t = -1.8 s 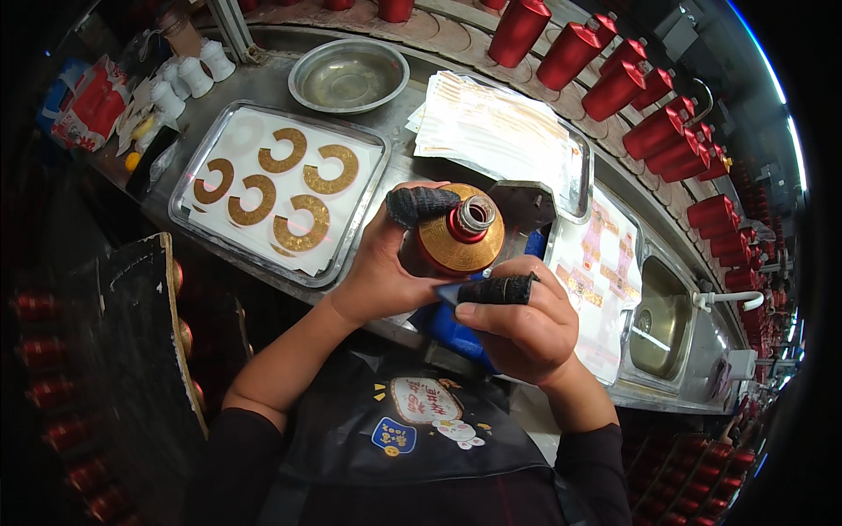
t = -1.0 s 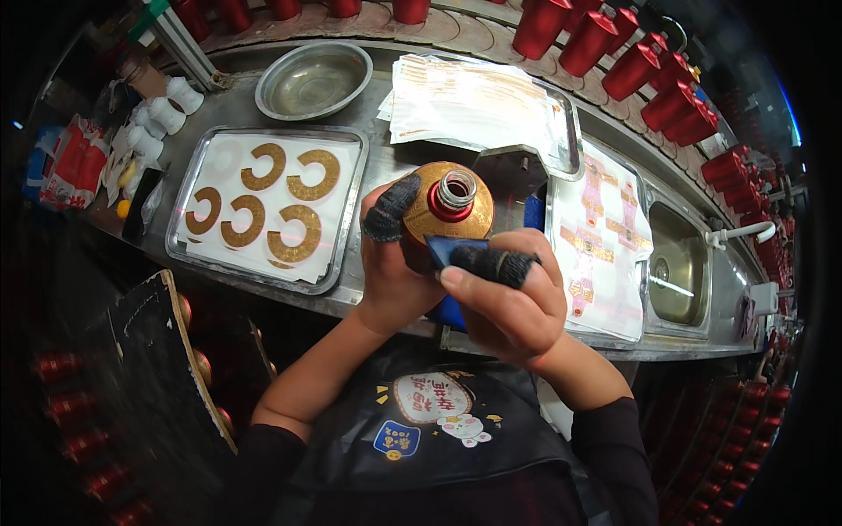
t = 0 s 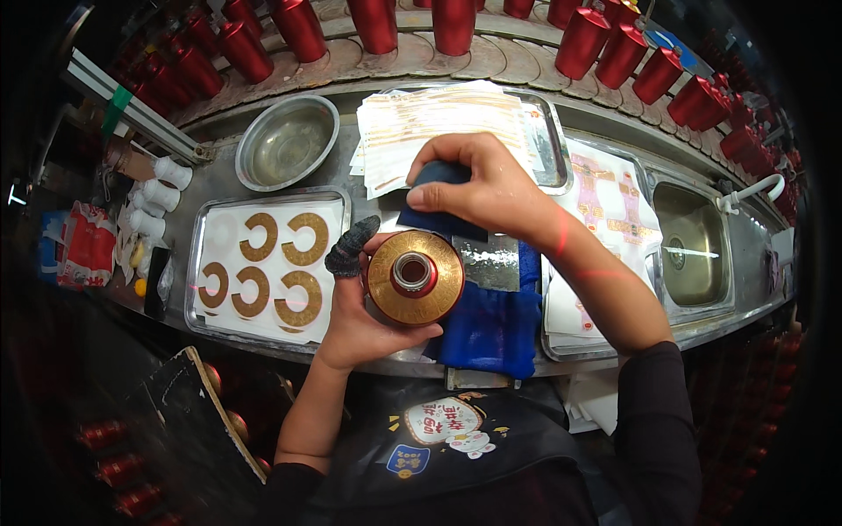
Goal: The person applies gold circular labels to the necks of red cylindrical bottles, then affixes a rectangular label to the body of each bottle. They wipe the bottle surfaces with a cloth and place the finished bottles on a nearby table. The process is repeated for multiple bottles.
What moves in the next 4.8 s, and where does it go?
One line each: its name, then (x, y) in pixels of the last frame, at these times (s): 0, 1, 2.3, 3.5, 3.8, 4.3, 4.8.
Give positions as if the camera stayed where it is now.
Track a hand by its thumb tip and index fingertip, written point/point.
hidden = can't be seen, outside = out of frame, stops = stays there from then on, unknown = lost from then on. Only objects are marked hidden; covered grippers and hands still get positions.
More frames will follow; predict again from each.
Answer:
red bottle with gold shoulder: (413, 279) (421, 281) (497, 306) stops
blue plastic scraper: (445, 200) hidden hidden (561, 387) (573, 372) (571, 363) (568, 366)
left hand: (440, 336)/(390, 233) (443, 332)/(399, 237) (531, 294)/(463, 248) (354, 110)/(334, 106) (367, 102)/(342, 100) (368, 120)/(331, 100) (372, 117)/(343, 108)
right hand: (416, 205)/(418, 190) (498, 305)/(467, 264) (500, 377)/(537, 315) (568, 346)/(570, 297) (579, 334)/(584, 287) (571, 325)/(573, 278) (571, 331)/(576, 284)

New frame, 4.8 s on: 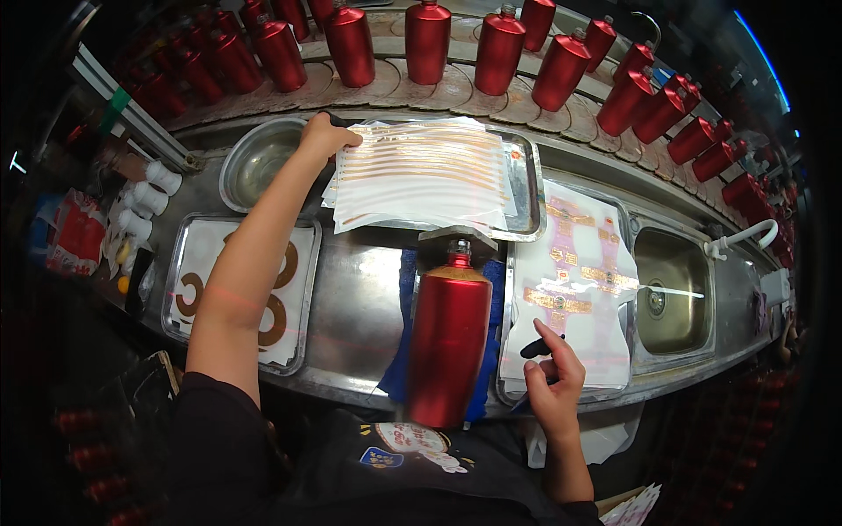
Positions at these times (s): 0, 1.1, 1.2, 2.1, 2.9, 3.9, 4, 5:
red bottle with gold shoulder: (449, 342) (449, 342) (449, 342) (449, 342) (449, 342) (447, 306) (447, 307) hidden
blue plastic scraper: (521, 402) (536, 394) (547, 390) (579, 418) (479, 445) (491, 430) stops
thin gold decal strip: hidden (453, 122) (471, 102) (532, 369) (441, 393) (445, 382) stops
left hand: (356, 140)/(330, 128) (424, 102)/(417, 86) (465, 90)/(456, 71) (511, 373)/(538, 317) (412, 380)/(403, 348) (418, 379)/(401, 316) (420, 382)/(400, 315) unknown
right hand: (528, 369)/(537, 324) (546, 358)/(555, 312) (556, 350)/(566, 303) (557, 367)/(558, 367) (468, 398)/(474, 401) (474, 388)/(485, 390) stops

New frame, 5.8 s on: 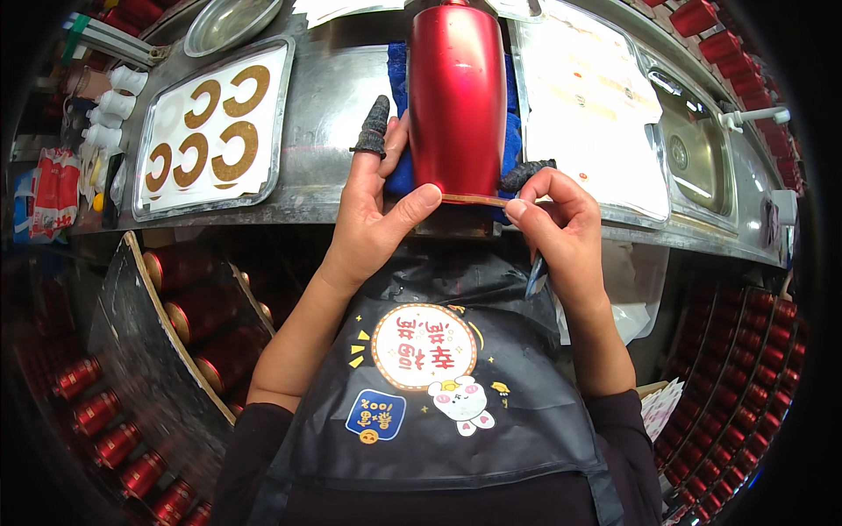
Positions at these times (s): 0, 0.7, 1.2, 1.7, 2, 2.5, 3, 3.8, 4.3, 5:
red bottle with gold shoulder: (457, 103) (458, 104) (451, 104) (458, 106) (460, 108) (447, 110) (471, 106) (493, 110) (470, 105) (481, 105)
blue plastic scraper: (535, 274) (533, 274) (509, 267) (505, 272) (507, 273) (509, 270) (530, 274) (518, 275) (535, 280) (522, 276)
thin gold decal strip: (471, 200) (472, 202) (463, 201) (459, 204) (461, 207) (467, 200) (473, 201) (452, 203) (459, 205) (468, 203)
left hand: (436, 189)/(395, 112) (433, 189)/(393, 113) (440, 192)/(390, 122) (440, 197)/(391, 124) (439, 197)/(394, 122) (432, 240)/(428, 212) (427, 245)/(423, 219) (442, 207)/(436, 146) (418, 239)/(408, 207) (454, 212)/(463, 163)
right hand: (510, 205)/(524, 211) (509, 205)/(523, 210) (475, 201)/(506, 209) (471, 204)/(504, 212) (475, 204)/(508, 213) (478, 199)/(509, 208) (505, 207)/(513, 208) (496, 210)/(504, 208) (512, 206)/(520, 212) (499, 211)/(506, 210)

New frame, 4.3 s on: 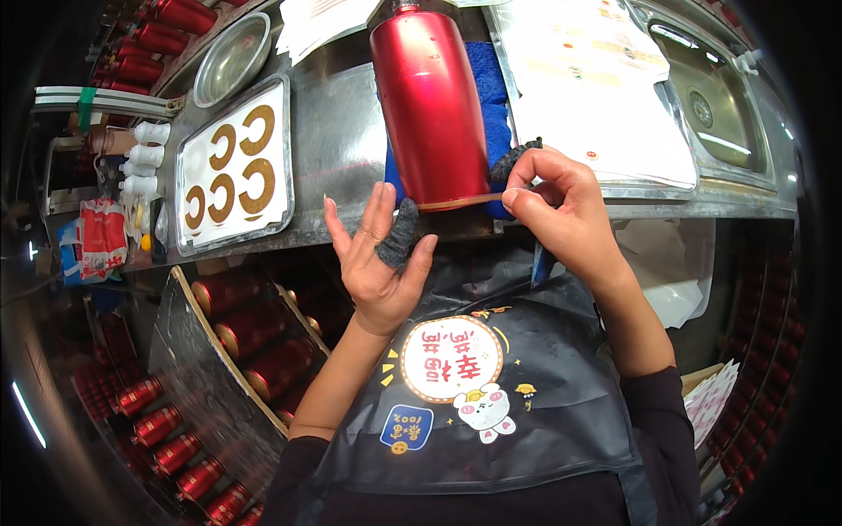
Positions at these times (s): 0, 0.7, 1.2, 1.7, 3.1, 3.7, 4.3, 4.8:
blue plastic scraper: (542, 266) (532, 263) (553, 281) (550, 266) (548, 258) (544, 267) (542, 259) (537, 264)
left hand: (429, 240)/(413, 212) (456, 210)/(447, 162) (433, 240)/(412, 205) (441, 235)/(430, 207) (461, 224)/(453, 220) (438, 236)/(413, 204) (456, 219)/(468, 197) (433, 233)/(406, 198)

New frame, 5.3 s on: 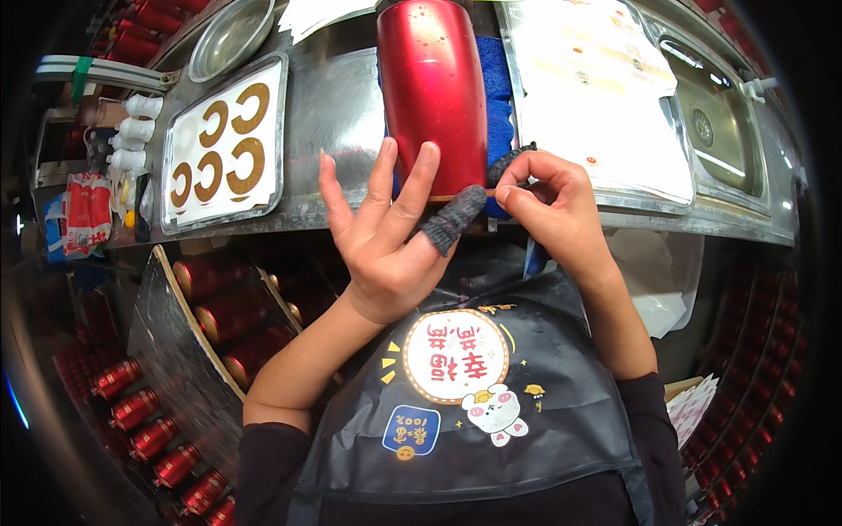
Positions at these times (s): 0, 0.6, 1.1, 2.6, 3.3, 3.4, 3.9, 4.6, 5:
blue plastic scraper: (534, 260) (495, 276) (473, 274) (477, 271) (522, 280) (515, 308) hidden hidden hidden
thin gold decal strip: (447, 199) (433, 201) (470, 198) (418, 202) (473, 194) (473, 200) (444, 200) (431, 197) (439, 197)
left hand: (445, 219)/(457, 196) (401, 199)/(380, 144) (423, 198)/(416, 165) (437, 234)/(429, 212) (462, 217)/(463, 209) (448, 212)/(461, 161) (464, 208)/(401, 111) (468, 190)/(415, 107) (471, 195)/(403, 106)
right hand: (498, 193)/(502, 194) (464, 199)/(499, 180) (443, 198)/(496, 160) (460, 187)/(492, 157) (531, 206)/(523, 178) (515, 227)/(502, 202) (494, 248)/(486, 219) (504, 241)/(458, 218) (511, 243)/(471, 222)

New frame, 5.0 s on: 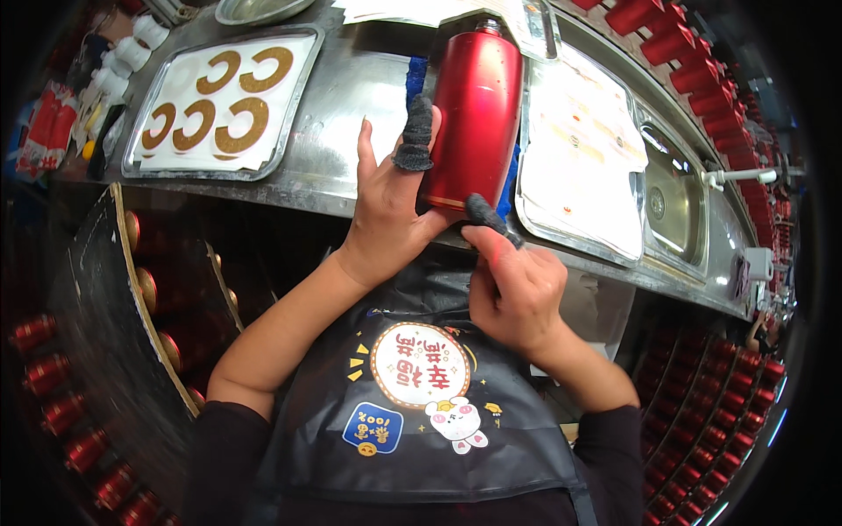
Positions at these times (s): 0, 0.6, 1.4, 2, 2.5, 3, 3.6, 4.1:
blue plastic scraper: hidden hidden (552, 345) hidden hidden hidden hidden (580, 341)
left hand: (463, 212)/(440, 116) (463, 221)/(443, 118) (313, 238)/(303, 259) (286, 308)/(287, 318) (273, 335)/(275, 346) (270, 297)/(268, 307) (275, 271)/(270, 279) (312, 245)/(301, 251)
right hand: (492, 260)/(468, 233) (485, 260)/(484, 233) (552, 299)/(547, 293) (500, 322)/(495, 319) (504, 319)/(498, 321) (499, 311)/(493, 315) (496, 299)/(490, 304) (566, 294)/(552, 312)

